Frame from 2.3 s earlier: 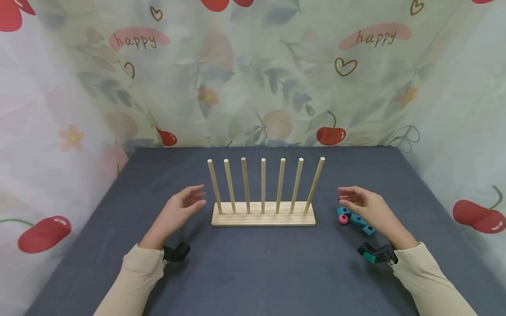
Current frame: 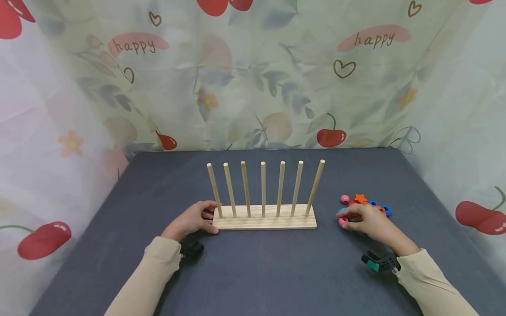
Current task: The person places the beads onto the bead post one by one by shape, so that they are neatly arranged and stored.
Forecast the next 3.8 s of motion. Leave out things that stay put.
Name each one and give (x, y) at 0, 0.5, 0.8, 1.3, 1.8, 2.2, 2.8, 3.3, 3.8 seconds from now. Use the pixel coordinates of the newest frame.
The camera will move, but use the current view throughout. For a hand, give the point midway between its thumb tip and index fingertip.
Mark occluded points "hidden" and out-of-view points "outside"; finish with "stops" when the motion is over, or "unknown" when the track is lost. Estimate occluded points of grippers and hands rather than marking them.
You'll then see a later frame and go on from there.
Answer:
pink round bead: (342, 222) (338, 185) (334, 156) (305, 130) (263, 138) (246, 153) (243, 162) (243, 167) (244, 178)
right hand: (335, 218) (331, 184) (328, 156) (301, 131) (260, 141) (243, 154) (241, 161) (242, 166) (243, 176)

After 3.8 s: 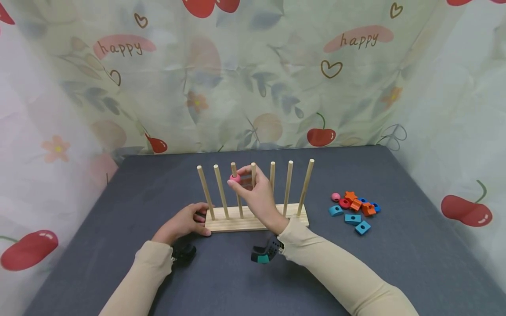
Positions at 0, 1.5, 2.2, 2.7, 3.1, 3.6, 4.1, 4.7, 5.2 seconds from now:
pink round bead: (235, 179) (241, 213) stops
right hand: (234, 177) (240, 208) (241, 210) (241, 209) (249, 209) (264, 214) (308, 178) (339, 158) (335, 175)

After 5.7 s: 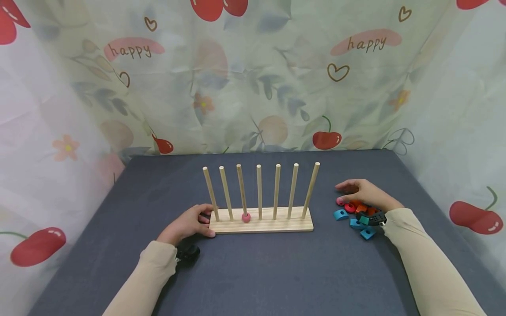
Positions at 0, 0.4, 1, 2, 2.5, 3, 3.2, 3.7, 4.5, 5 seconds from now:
pink round bead: (340, 202) (339, 201) (343, 186) (332, 149) (308, 135) (273, 141) (260, 148) (243, 160) (239, 169) (241, 180)
right hand: (333, 192) (332, 199) (335, 183) (326, 149) (305, 137) (272, 142) (259, 148) (243, 161) (241, 165) (242, 175)

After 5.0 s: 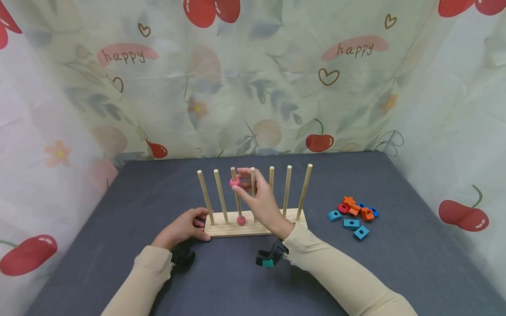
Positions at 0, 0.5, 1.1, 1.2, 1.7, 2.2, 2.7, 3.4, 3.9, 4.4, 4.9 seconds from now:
pink round bead: (235, 183) (238, 202) (239, 215) stops
right hand: (236, 178) (239, 198) (241, 213) (241, 214) (241, 214) (251, 216) (272, 226) (318, 199) (328, 202) (328, 211) (329, 213)

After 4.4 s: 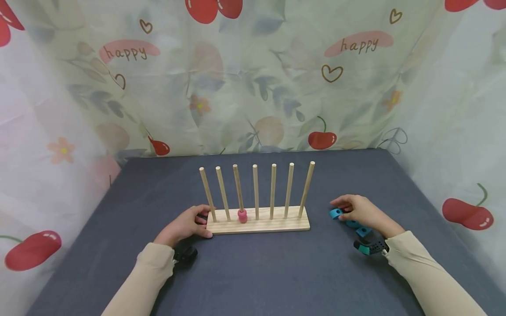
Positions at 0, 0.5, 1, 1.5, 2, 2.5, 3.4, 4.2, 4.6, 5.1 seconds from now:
light blue semicircular bead: (336, 213) (336, 213) (332, 203) (322, 179) (302, 161) (276, 149) (254, 161) (254, 166) (254, 169) (255, 183)
right hand: (331, 209) (331, 211) (327, 201) (319, 180) (303, 163) (278, 149) (254, 162) (254, 165) (255, 167) (256, 181)

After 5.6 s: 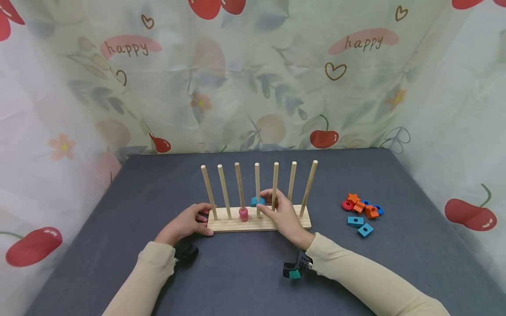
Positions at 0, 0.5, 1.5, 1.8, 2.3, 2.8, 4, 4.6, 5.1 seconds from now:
light blue semicircular bead: (258, 202) (258, 211) (258, 215) stops
light blue semicircular bead: (355, 221) (355, 221) (355, 221) (355, 221) (355, 221) (355, 221) (355, 221) (356, 221) (348, 206)
right hand: (259, 198) (259, 205) (259, 210) (259, 210) (267, 212) (290, 215) (348, 216) (345, 218) (340, 205)

